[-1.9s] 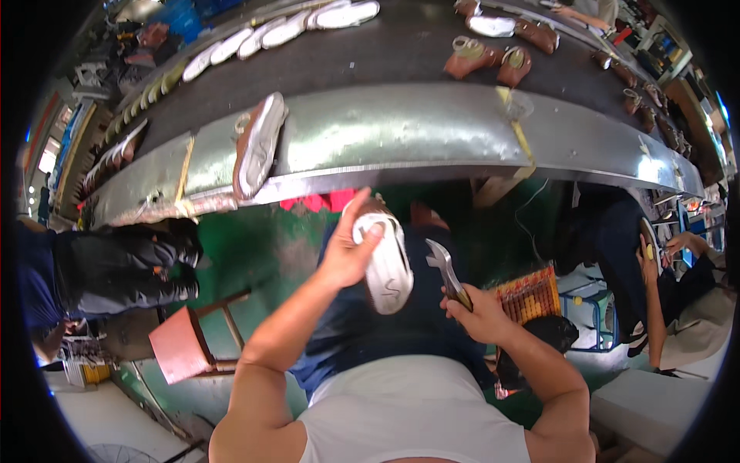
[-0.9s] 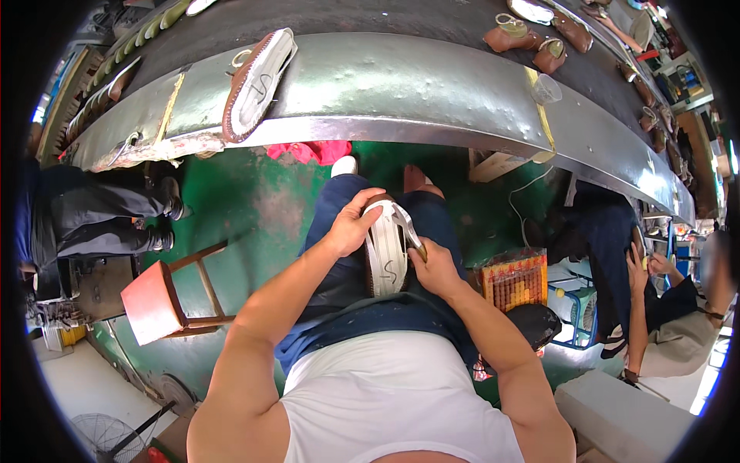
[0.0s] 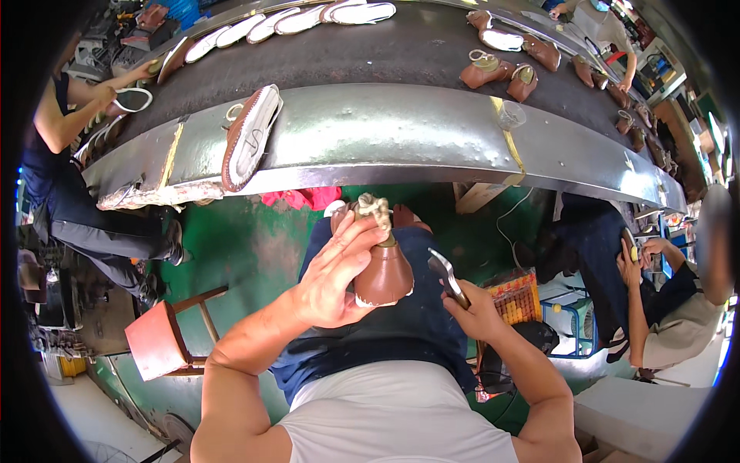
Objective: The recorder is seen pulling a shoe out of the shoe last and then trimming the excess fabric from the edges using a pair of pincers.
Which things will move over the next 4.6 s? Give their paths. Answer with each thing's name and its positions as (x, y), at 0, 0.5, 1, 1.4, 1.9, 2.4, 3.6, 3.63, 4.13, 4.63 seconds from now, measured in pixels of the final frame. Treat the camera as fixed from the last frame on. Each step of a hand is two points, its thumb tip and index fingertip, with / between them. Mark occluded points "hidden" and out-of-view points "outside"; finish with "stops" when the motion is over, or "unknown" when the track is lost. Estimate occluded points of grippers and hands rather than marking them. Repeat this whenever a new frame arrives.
metal lasting pincers: (449, 278) (415, 251) (430, 295) (405, 299) (416, 287) (415, 272) (418, 291) (419, 290) (397, 289) (435, 289)
brown shoe with white insole: (379, 257) (387, 285) (393, 287) (393, 286) (398, 280) (401, 279) (394, 287) (394, 288) (381, 288) (389, 290)
left hand: (393, 294)/(373, 248) (382, 268)/(375, 252) (382, 315)/(377, 272) (370, 282)/(373, 275) (382, 288)/(378, 266) (395, 303)/(400, 271) (380, 281)/(375, 288) (381, 282)/(376, 289) (366, 266)/(386, 267) (393, 269)/(394, 266)
right hand: (447, 303)/(444, 288) (399, 285)/(420, 264) (440, 312)/(439, 298) (427, 313)/(426, 303) (436, 301)/(437, 291) (421, 281)/(432, 280) (431, 312)/(427, 297) (432, 311)/(429, 297) (402, 308)/(410, 306) (444, 304)/(437, 310)

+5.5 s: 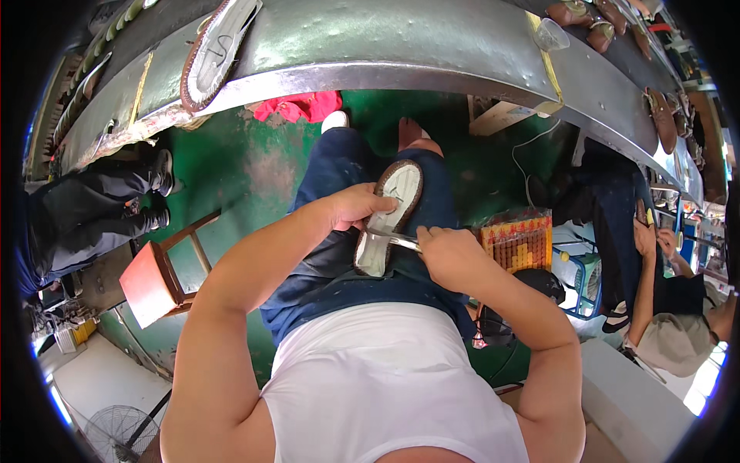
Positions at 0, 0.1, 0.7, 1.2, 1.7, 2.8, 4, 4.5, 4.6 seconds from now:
metal lasting pincers: (395, 238) (397, 239) (424, 254) (419, 203) (428, 189) (423, 200) (408, 210) (407, 194) (402, 193)
brown shoe with white insole: (387, 218) (384, 217) (401, 218) (395, 213) (373, 203) outside stops
brown shoe with white insole: (219, 52) (219, 52) (219, 52) (219, 52) (219, 52) (216, 71) (370, 210) stops
left hand: (397, 202)/(400, 199) (394, 200)/(397, 198) (395, 225)/(388, 194) (384, 245)/(371, 196) (353, 225)/(364, 188) (247, 12)/(232, 9) (365, 169)/(374, 143) (375, 169)/(378, 146) (372, 168)/(377, 146)
right hand: (427, 256)/(428, 241) (422, 251)/(423, 242) (438, 276)/(450, 279) (424, 220)/(435, 230) (439, 212)/(444, 220) (430, 212)/(420, 227) (415, 225)/(395, 228) (410, 223)/(413, 223) (404, 216)/(407, 209)

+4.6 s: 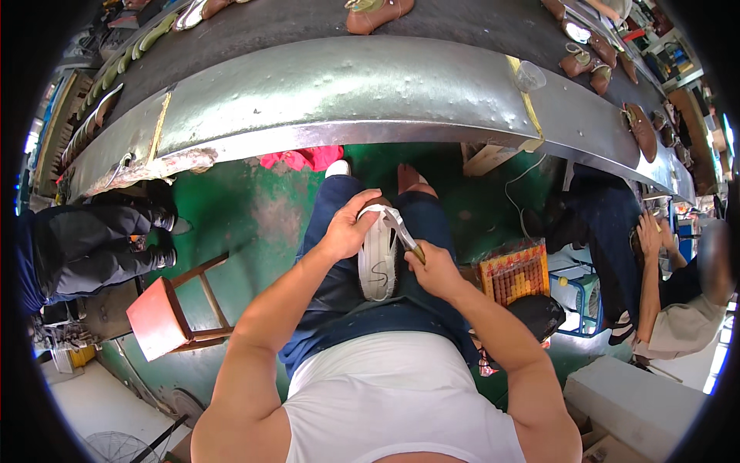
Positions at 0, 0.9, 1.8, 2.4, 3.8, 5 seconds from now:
metal lasting pincers: (405, 235) (431, 218) (442, 222) (410, 271) (428, 251) (454, 239)
brown shoe with white insole: (378, 250) (380, 245) (408, 251) (410, 248) (407, 243) (391, 224)
left hand: (377, 214)/(380, 194) (374, 228)/(374, 210) (387, 289)/(396, 248) (396, 286)/(394, 241) (394, 257)/(400, 229) (397, 176)/(390, 167)
right hand: (407, 255)/(410, 249) (409, 255)/(426, 250) (426, 248)/(421, 236) (437, 286)/(437, 278) (445, 271)/(450, 263) (448, 263)/(449, 258)

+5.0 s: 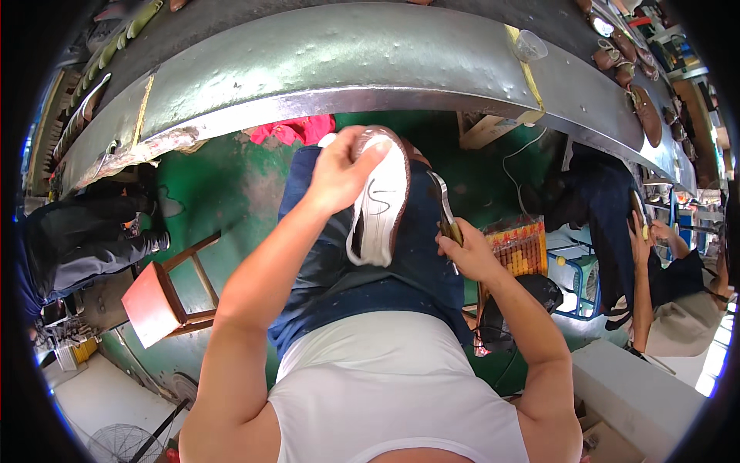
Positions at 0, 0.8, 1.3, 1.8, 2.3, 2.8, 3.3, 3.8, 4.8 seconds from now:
metal lasting pincers: (446, 213) (417, 227) (420, 237) (426, 207) (410, 258) (432, 248) (431, 215) (585, 84) (582, 102)
brown shoe with white insole: (378, 197) (391, 230) (385, 229) (385, 230) (386, 231) (392, 227) (386, 228) outside outside
left hand: (384, 146)/(377, 137) (376, 208)/(372, 217) (388, 210)/(383, 197) (398, 218)/(381, 206) (401, 218)/(387, 205) (388, 247)/(365, 208) (380, 260)/(360, 213) outside outside
right hand: (440, 238)/(441, 233) (426, 249)/(436, 253) (425, 252)/(420, 260) (432, 225)/(441, 229) (426, 272)/(437, 266) (440, 265)/(451, 282) (443, 233)/(452, 237) (583, 99)/(596, 97) (580, 111)/(594, 112)

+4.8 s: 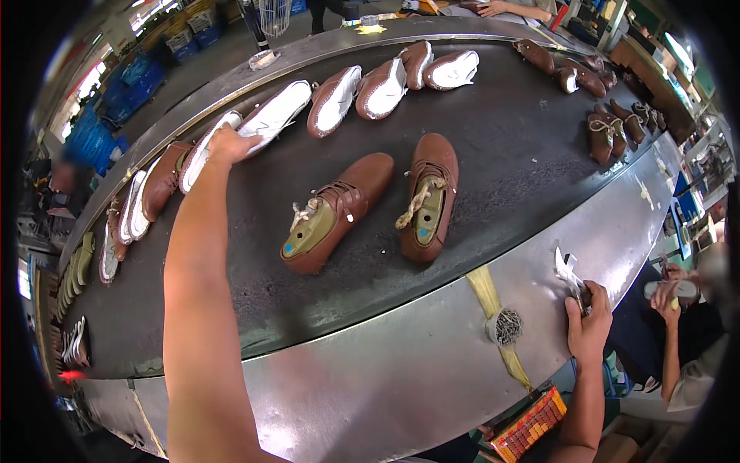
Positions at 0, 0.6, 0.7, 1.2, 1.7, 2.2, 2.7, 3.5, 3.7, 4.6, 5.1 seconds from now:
metal lasting pincers: (571, 279) (567, 277) (562, 273) (560, 292) (418, 462) (388, 462) outside outside outside outside (421, 454)
brown shoe with white insole: (273, 117) (228, 192) (221, 246) (236, 461) outside outside outside outside outside outside outside
brown shoe with white insole: (206, 150) (202, 177) (194, 219) (176, 401) (196, 443) stops
left hand: (258, 133)/(232, 121) (220, 217)/(192, 212) (213, 267)/(185, 259) (241, 448)/(194, 418) outside/(280, 420) outside outside/(357, 460) outside/(369, 453) outside/(373, 455) outside/(377, 450) outside/(375, 437)
right hand: (571, 300)/(587, 285) (569, 298)/(583, 283) (564, 295)/(580, 279) (554, 322)/(570, 300) outside outside outside outside outside outside outside/(428, 462)

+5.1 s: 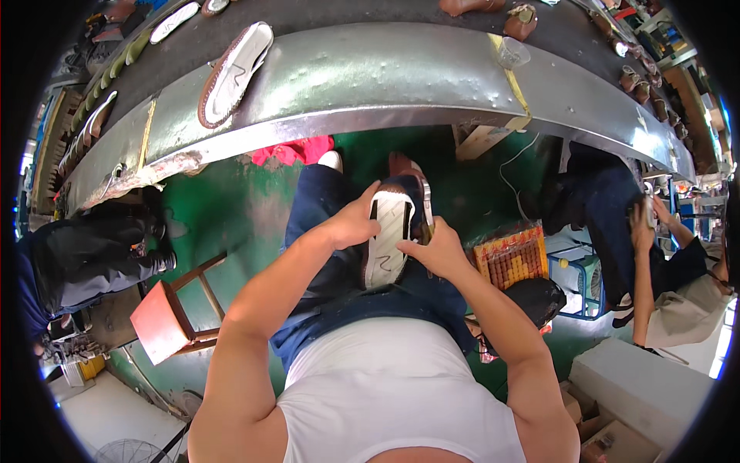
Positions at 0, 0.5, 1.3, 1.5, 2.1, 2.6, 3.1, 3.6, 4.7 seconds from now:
metal lasting pincers: (425, 208) (433, 220) (408, 254) (402, 253) (409, 241) (410, 237) (422, 257) (434, 241) (444, 227)
brown shoe with white insole: (388, 237) (395, 236) (399, 237) (399, 237) (398, 229) (401, 230) (404, 233) (402, 227) (383, 222)
left hand: (376, 230)/(381, 188) (383, 266)/(379, 225) (371, 245)/(382, 230) (363, 236)/(381, 231) (366, 232)/(368, 220) (375, 237)/(372, 215) (386, 254)/(392, 226) (386, 253)/(400, 226) (354, 255)/(349, 205)
right hand: (402, 243)/(425, 233) (424, 245)/(429, 242) (437, 269)/(436, 259) (434, 272)/(441, 264) (433, 258)/(429, 243) (441, 246)/(435, 227) (439, 267)/(439, 257) (442, 265)/(450, 258) (444, 232)/(440, 249)

